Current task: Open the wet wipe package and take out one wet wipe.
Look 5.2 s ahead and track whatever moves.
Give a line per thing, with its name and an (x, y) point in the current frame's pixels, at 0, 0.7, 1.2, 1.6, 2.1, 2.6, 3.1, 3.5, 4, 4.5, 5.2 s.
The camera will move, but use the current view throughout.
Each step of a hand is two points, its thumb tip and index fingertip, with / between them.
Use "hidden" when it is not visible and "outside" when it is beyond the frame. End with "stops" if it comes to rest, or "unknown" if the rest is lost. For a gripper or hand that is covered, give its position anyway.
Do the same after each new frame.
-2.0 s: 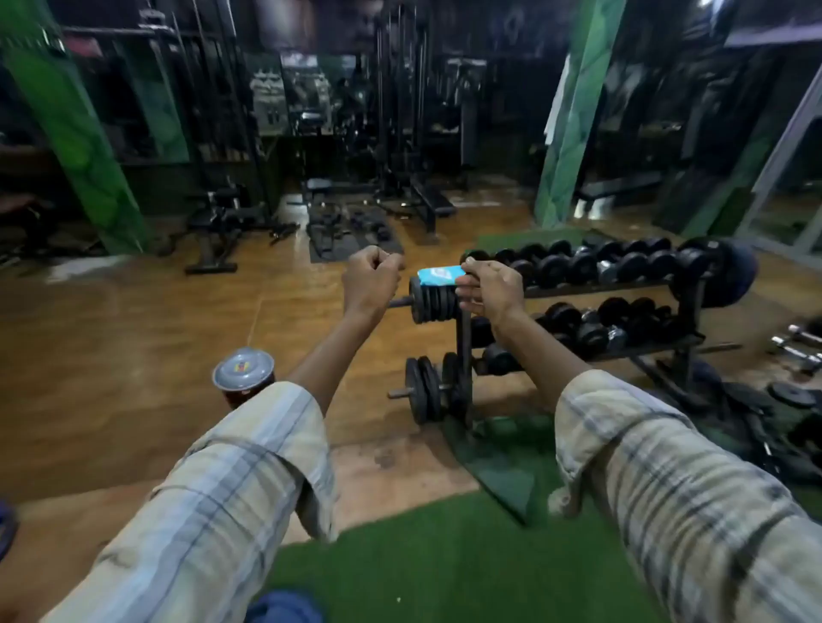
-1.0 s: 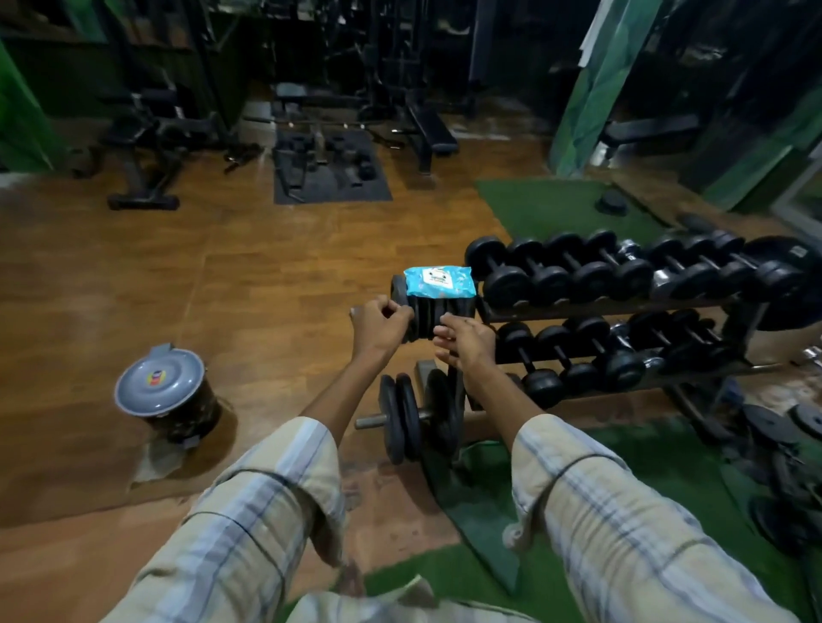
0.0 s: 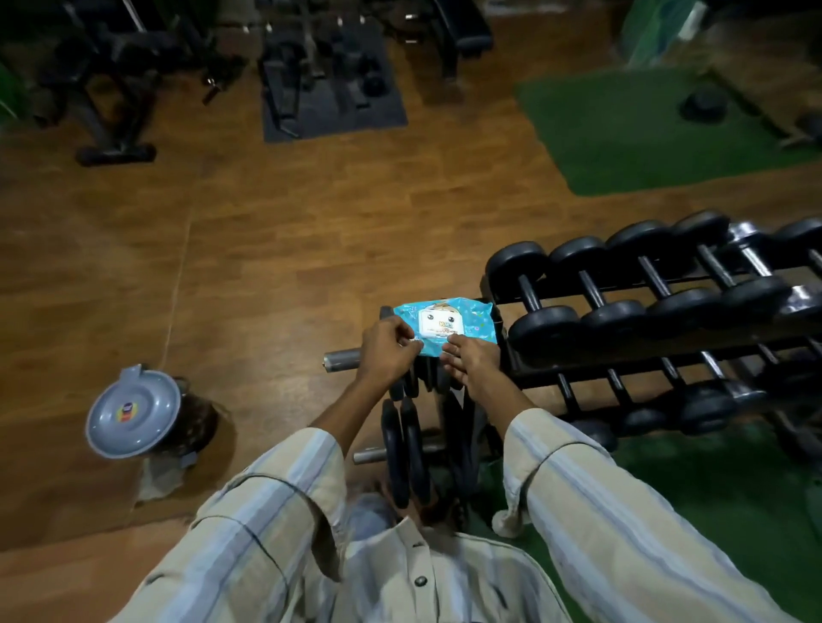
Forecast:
left hand: (417, 346)/(412, 341) (429, 336)/(429, 306) (436, 334)/(427, 310) (425, 342)/(416, 313) (437, 327)/(432, 297) (434, 334)/(433, 301) (437, 335)/(434, 298) (435, 332)/(432, 297) (434, 332)/(431, 299) (432, 330)/(431, 297) (436, 330)/(437, 299)
right hand: (448, 337)/(447, 342) (442, 329)/(443, 333) (433, 317)/(444, 333) (437, 289)/(445, 310) (450, 317)/(452, 316) (449, 317)/(455, 317) (448, 319)/(452, 323) (457, 340)/(462, 329) (450, 322)/(447, 319) (453, 320)/(449, 314) (442, 319)/(444, 309)

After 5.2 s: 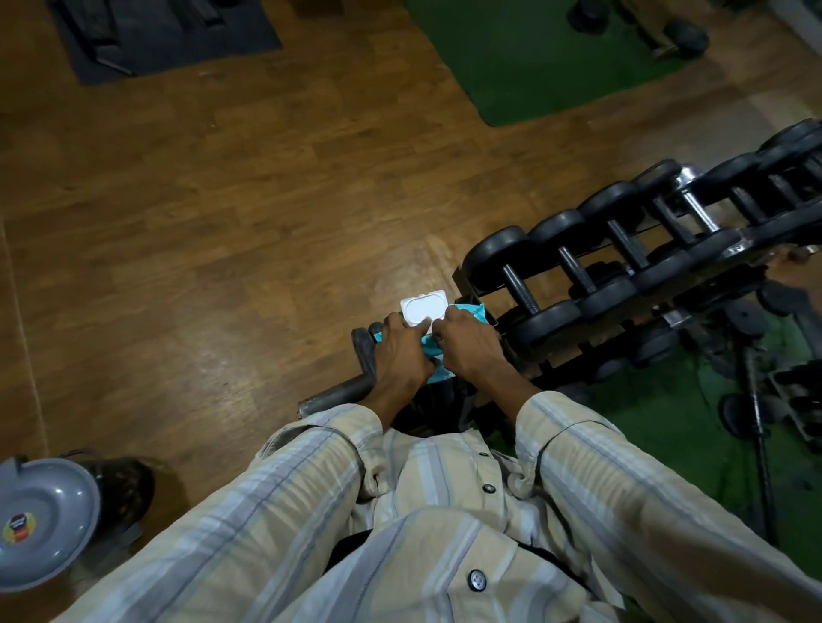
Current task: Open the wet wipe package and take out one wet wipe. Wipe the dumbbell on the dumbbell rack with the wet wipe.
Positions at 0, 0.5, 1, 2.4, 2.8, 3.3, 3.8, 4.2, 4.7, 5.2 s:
white wet wipe: hidden hidden hidden (479, 343) (511, 374) (606, 450) (660, 456) (637, 384) (579, 314) (558, 265)
left hand: (439, 361)/(430, 321) (437, 357)/(424, 320) (438, 359)/(426, 320) (468, 330)/(465, 335) (498, 346)/(494, 352) (592, 420)/(596, 423) (661, 467)/(617, 421) (617, 392)/(618, 371) (555, 307)/(553, 312) (551, 266)/(555, 270)
right hand: (443, 347)/(441, 332) (452, 340)/(449, 344) (442, 350)/(439, 339) (485, 341)/(485, 320) (522, 374)/(513, 363) (619, 441)/(608, 434) (684, 449)/(682, 427) (645, 405)/(642, 381) (584, 297)/(591, 300) (557, 261)/(559, 258)

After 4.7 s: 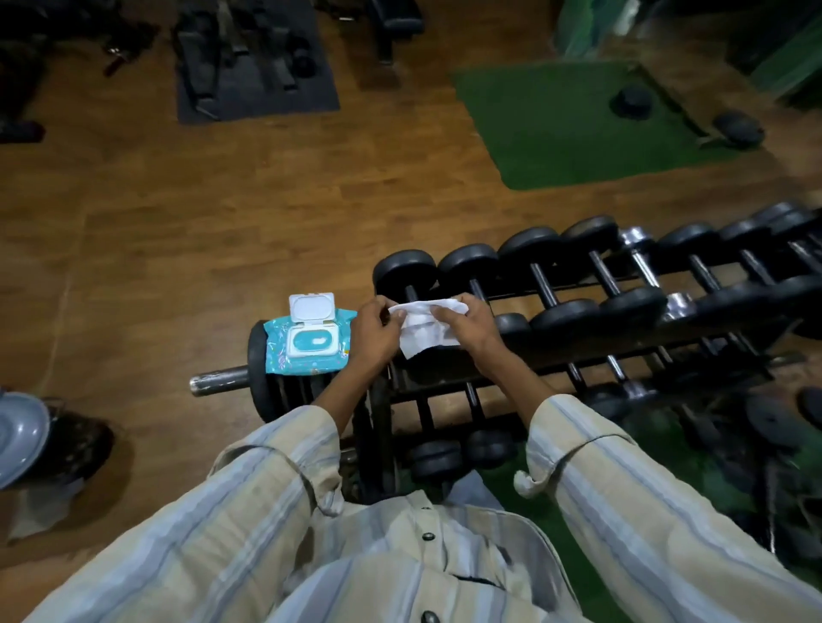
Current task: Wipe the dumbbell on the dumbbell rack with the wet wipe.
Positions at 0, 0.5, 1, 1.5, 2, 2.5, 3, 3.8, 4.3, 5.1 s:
white wet wipe: (426, 325) (431, 282) (423, 312) (408, 319) (426, 321) (436, 314) (428, 275) (411, 297) (406, 292) (412, 302)
left hand: (400, 313)/(399, 317) (418, 279)/(419, 283) (394, 311)/(396, 314) (397, 323)/(394, 327) (394, 322)/(378, 334) (381, 326)/(376, 336) stops
right hand: (435, 310)/(445, 315) (433, 278)/(439, 277) (436, 308)/(428, 311) (418, 322)/(412, 319) (445, 318)/(430, 326) (433, 312)/(426, 315) (435, 283)/(442, 274) (451, 317)/(408, 304) (444, 309)/(402, 301) (466, 317)/(423, 303)

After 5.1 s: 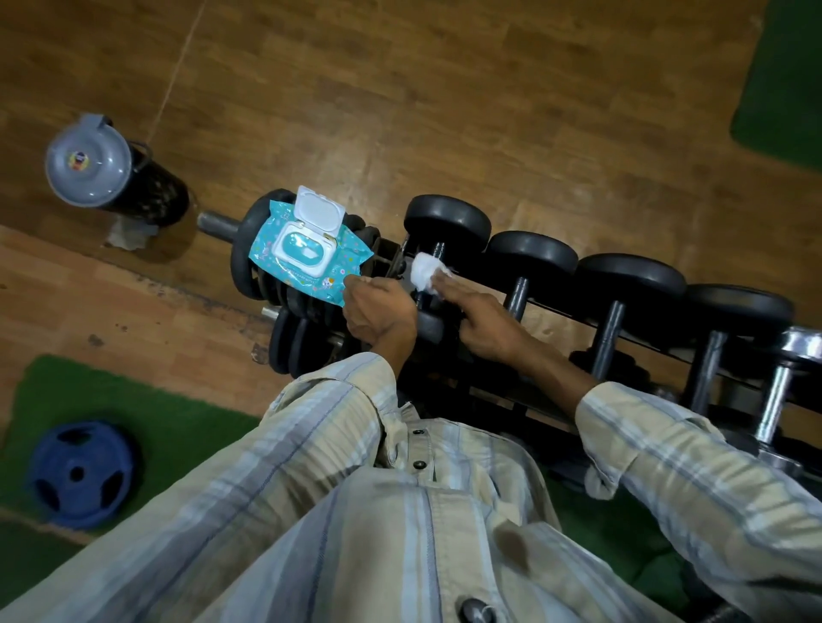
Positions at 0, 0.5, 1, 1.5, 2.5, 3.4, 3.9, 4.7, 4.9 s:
white wet wipe: (426, 271) (419, 257) (449, 254) (429, 243) (439, 253) (444, 302) (475, 318) (548, 340) (556, 323)
left hand: (370, 280)/(367, 281) (369, 280)/(367, 281) (371, 280)/(367, 281) (370, 281)/(367, 282) (366, 278)/(362, 282) (382, 290)/(367, 289) (415, 339)/(408, 333) (500, 360)/(495, 357) (504, 359)/(500, 347)
right hand: (474, 326)/(439, 278) (454, 259)/(464, 255) (438, 267)/(441, 260) (444, 272)/(428, 254) (436, 282)/(447, 262) (443, 294)/(445, 295) (490, 315)/(490, 311) (558, 341)/(555, 329) (563, 325)/(560, 312)

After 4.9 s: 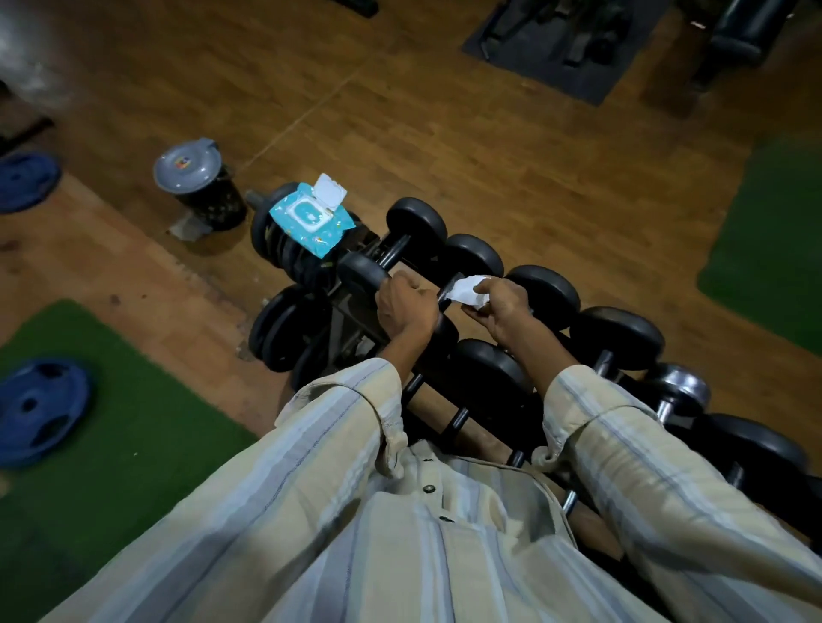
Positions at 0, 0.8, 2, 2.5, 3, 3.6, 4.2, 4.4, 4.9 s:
white wet wipe: (469, 290) (432, 295) (442, 302) (431, 270) (462, 287) (452, 276) (447, 290) (442, 286) (447, 266)
left hand: (418, 293)/(418, 285) (392, 298)/(378, 308) stops
right hand: (473, 291)/(474, 283) (480, 329)/(435, 307) (449, 310)/(448, 294) (460, 289)/(472, 282) (461, 304)/(458, 285) (459, 316)/(432, 291) (471, 328)/(429, 295) (475, 327)/(451, 286) (463, 279)/(477, 276)

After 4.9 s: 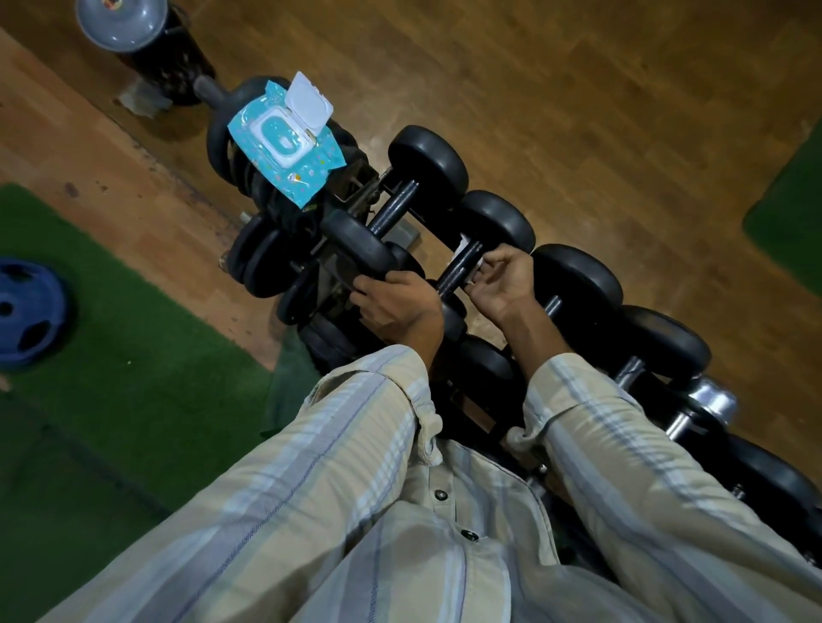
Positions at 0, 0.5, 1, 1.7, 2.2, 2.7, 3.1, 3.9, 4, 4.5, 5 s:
white wet wipe: (462, 245) (445, 290) (465, 298) (539, 331) (517, 359) (517, 351) (517, 345) (524, 341) (526, 330) (559, 316) (539, 299)
left hand: (388, 277)/(371, 280) (386, 277)/(372, 280) (386, 278)/(371, 283) (457, 332)/(443, 337) (479, 346)/(467, 353) (461, 338)/(440, 346) stops
right hand: (480, 266)/(499, 263) (464, 298)/(479, 290) (464, 303)/(464, 297) (546, 337)/(544, 330) (545, 369)/(517, 366) (540, 371)/(498, 352) (555, 388)/(506, 357) (547, 373)/(551, 364) (554, 356)/(557, 347) (555, 342)/(553, 315) (563, 339)/(538, 306)

